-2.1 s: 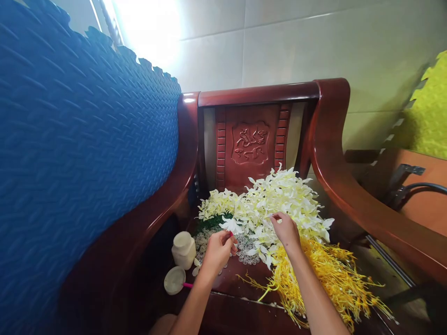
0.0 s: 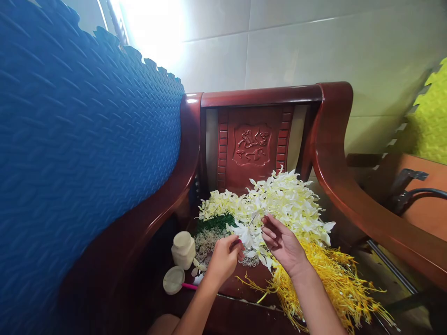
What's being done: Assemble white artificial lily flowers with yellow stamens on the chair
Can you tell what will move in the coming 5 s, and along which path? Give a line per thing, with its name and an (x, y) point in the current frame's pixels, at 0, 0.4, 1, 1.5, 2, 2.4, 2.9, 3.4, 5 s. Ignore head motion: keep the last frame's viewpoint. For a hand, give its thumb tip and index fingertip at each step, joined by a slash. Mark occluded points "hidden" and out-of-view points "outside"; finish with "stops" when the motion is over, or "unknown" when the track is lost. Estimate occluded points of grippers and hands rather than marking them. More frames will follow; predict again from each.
white artificial lily flower: (242, 233) (242, 232) (243, 230) (244, 230) (245, 233) (249, 241) (249, 241) (250, 241) (201, 207)
white petal layer: (257, 218) (259, 220) (254, 226) (253, 230) (253, 233) (253, 240) (253, 240) (253, 239) hidden
left hand: (243, 245)/(245, 252) (242, 245)/(245, 252) (241, 243)/(246, 249) (240, 241)/(246, 246) (239, 247)/(248, 248) (243, 248)/(256, 244) (243, 246)/(255, 238) (244, 245)/(256, 241) (200, 215)/(206, 222)
right hand: (268, 216)/(269, 218) (271, 215)/(271, 217) (262, 219)/(263, 221) (260, 220)/(260, 225) (272, 223)/(270, 226) (262, 237)/(256, 231) (260, 241)/(256, 233) (259, 239)/(257, 238) (223, 222)/(219, 221)

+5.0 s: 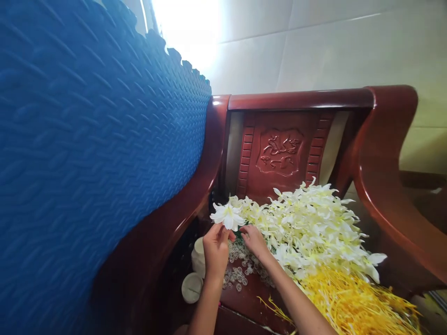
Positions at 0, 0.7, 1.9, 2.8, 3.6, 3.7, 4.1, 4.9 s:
pink-handled awl: hidden hidden (265, 256) (267, 257) (264, 252) (263, 252) (261, 250) (257, 246)
white artificial lily flower: (228, 216) (234, 213) (277, 253) (273, 253) (272, 257) (271, 255) (267, 253) (267, 237)
small green calyx: hidden hidden (290, 241) (278, 243) hidden hidden hidden hidden
left hand: (228, 225)/(233, 234) (231, 224)/(236, 234) (261, 259)/(264, 275) (263, 260)/(268, 272) (260, 257)/(267, 271) (258, 260)/(267, 271) (252, 262)/(261, 270) (258, 248)/(259, 249)

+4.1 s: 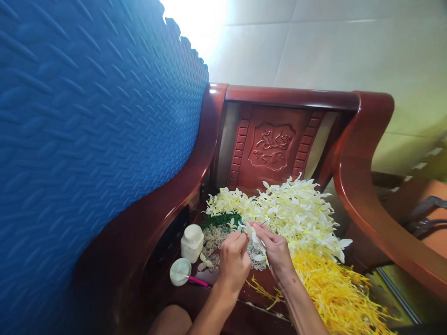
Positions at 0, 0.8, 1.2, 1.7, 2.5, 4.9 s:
pink-handled awl: (249, 236) (246, 233) (254, 231) (271, 246) hidden (275, 266)
white artificial lily flower: (254, 238) (264, 227) (272, 228) (288, 234) (252, 274) outside
left hand: (240, 247)/(248, 254) (247, 234)/(247, 236) (251, 237)/(255, 242) (262, 253)/(270, 253) (226, 226)/(227, 223) unknown
right hand: (255, 228)/(250, 226) (257, 233)/(262, 226) (259, 234)/(260, 227) (275, 233)/(276, 240) (249, 270)/(248, 269) (276, 256)/(271, 262)

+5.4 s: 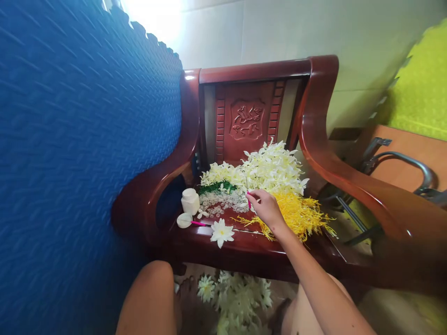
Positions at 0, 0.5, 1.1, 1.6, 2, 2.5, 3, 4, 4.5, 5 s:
pink-handled awl: (249, 202) (242, 211) (233, 204) (238, 202) (244, 202) (239, 202) (243, 209) (237, 201) (238, 199) (235, 197)
yellow stamen sprig: (247, 222) (247, 222) (247, 223) (258, 212) (260, 207) (262, 207) (267, 204) (256, 208) (259, 208) (251, 210)
right hand: (248, 194)/(247, 199) (240, 205)/(239, 209) (258, 224)/(253, 222) (255, 199)/(254, 204) (257, 193)/(253, 199) (260, 201)/(260, 200) (269, 189)/(265, 195) (255, 204)/(258, 204) (259, 202)/(261, 202) (255, 207)/(259, 211)

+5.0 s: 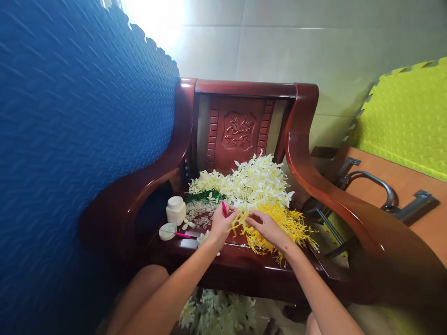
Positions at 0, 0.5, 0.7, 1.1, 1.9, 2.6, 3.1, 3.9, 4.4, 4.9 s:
pink-handled awl: (224, 207) (222, 207) (224, 207) (236, 211) (232, 213) (233, 215) (236, 214) (228, 211) (224, 210) (224, 210)
yellow stamen sprig: (239, 221) (235, 223) (237, 223) (250, 252) (241, 243) (249, 231) (249, 225) (241, 231) stops
left hand: (240, 213)/(230, 213) (237, 212)/(228, 214) (237, 213)/(229, 214) (248, 217)/(238, 220) (250, 221)/(243, 219) (250, 225)/(242, 228) (238, 215)/(237, 218) (247, 219)/(232, 220) (243, 217)/(231, 219) (243, 215)/(228, 218)
right hand: (244, 219)/(247, 223) (249, 221)/(244, 221) (250, 221)/(245, 215) (250, 219)/(249, 220) (248, 221)/(246, 224) (254, 216)/(251, 218) (255, 214)/(252, 216) (243, 237)/(240, 214) (247, 218)/(243, 220) (246, 218)/(243, 219)

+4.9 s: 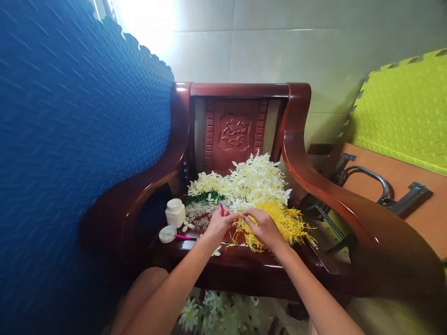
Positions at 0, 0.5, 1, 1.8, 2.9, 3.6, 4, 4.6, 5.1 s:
pink-handled awl: (222, 209) (230, 211) (224, 207) (226, 208) (234, 213) (234, 212) (213, 200) (200, 195) (199, 197)
white artificial lily flower: (212, 248) (212, 248) (212, 248) (212, 248) (212, 248) (212, 248) (212, 248) (212, 248) (195, 281)
left hand: (241, 214)/(226, 218) (240, 214)/(233, 218) (240, 210)/(231, 214) (237, 206)/(231, 214) (241, 216)/(236, 224) (242, 213)/(238, 222) (221, 197)/(218, 206) (209, 193)/(207, 202) (209, 193)/(206, 203)
right hand: (244, 216)/(240, 218) (246, 211)/(245, 218) (244, 215)/(241, 214) (243, 219)/(241, 219) (243, 222)/(240, 224) (242, 214)/(239, 217) (244, 223)/(244, 226) (220, 234)/(219, 222) (210, 268)/(206, 267)

